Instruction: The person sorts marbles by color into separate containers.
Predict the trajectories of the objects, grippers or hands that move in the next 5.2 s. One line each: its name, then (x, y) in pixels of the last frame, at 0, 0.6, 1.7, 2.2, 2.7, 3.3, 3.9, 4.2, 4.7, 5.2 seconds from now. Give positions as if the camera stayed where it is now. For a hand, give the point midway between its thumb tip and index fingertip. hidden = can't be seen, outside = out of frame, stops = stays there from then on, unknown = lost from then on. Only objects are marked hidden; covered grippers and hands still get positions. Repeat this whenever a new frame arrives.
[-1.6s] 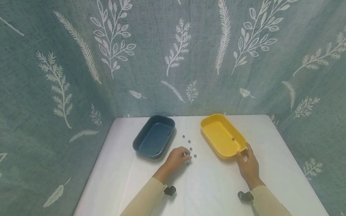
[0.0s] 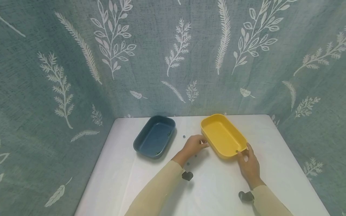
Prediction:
green glass marble: (206, 142) (213, 139) (213, 136) (225, 140) (225, 140) (225, 140) hidden hidden hidden hidden
left hand: (204, 143) (209, 141) (209, 139) (208, 140) (199, 144) (192, 149) (188, 158) (186, 160) stops

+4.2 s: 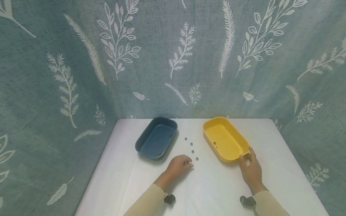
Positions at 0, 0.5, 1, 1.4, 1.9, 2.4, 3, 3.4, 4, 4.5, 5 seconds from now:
green glass marble: hidden hidden hidden (191, 164) (193, 161) (200, 156) (206, 150) (213, 150) (220, 152) (224, 153) (214, 130)
left hand: (188, 163) (187, 166) (187, 165) (187, 163) (190, 160) (196, 155) (203, 151) (209, 151) (216, 153) (219, 154) (219, 155)

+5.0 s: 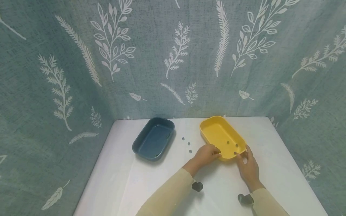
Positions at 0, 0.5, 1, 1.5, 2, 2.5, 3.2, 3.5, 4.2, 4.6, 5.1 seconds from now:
green glass marble: (195, 158) (195, 158) (195, 158) (195, 158) (194, 157) (195, 157) (194, 155) (195, 154) (202, 151) (207, 148) (211, 149)
left hand: (216, 154) (206, 153) (193, 152) (188, 153) (191, 155) (192, 157) (191, 155) (192, 153) (199, 151) (203, 149) (207, 148)

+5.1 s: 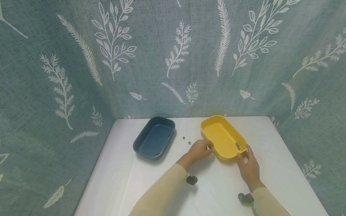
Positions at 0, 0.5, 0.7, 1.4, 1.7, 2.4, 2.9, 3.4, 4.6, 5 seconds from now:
left hand: (208, 148) (210, 147) (210, 146) (206, 145) (200, 145) (185, 145) (186, 148) (188, 149) (187, 150) (189, 148)

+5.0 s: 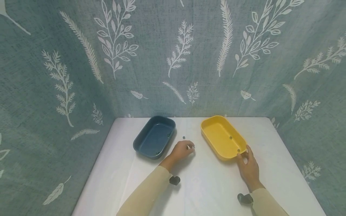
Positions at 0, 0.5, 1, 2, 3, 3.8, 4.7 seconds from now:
green glass marble: (193, 148) (200, 145) (207, 144) (213, 144) (215, 146) (232, 147) hidden
left hand: (190, 147) (197, 145) (204, 144) (210, 144) (212, 146) (209, 145) (189, 145)

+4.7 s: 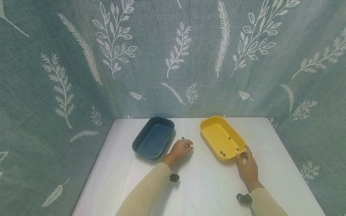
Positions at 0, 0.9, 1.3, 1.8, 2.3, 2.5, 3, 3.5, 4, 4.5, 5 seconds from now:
green glass marble: (189, 143) (189, 143) (188, 143) (187, 143) (190, 145) (192, 144) (198, 142) (203, 143) (208, 145) (214, 147) (218, 150)
left hand: (188, 145) (185, 143) (184, 144) (184, 145) (186, 145) (189, 144) (195, 142) (199, 143) (205, 145) (210, 147) (214, 151)

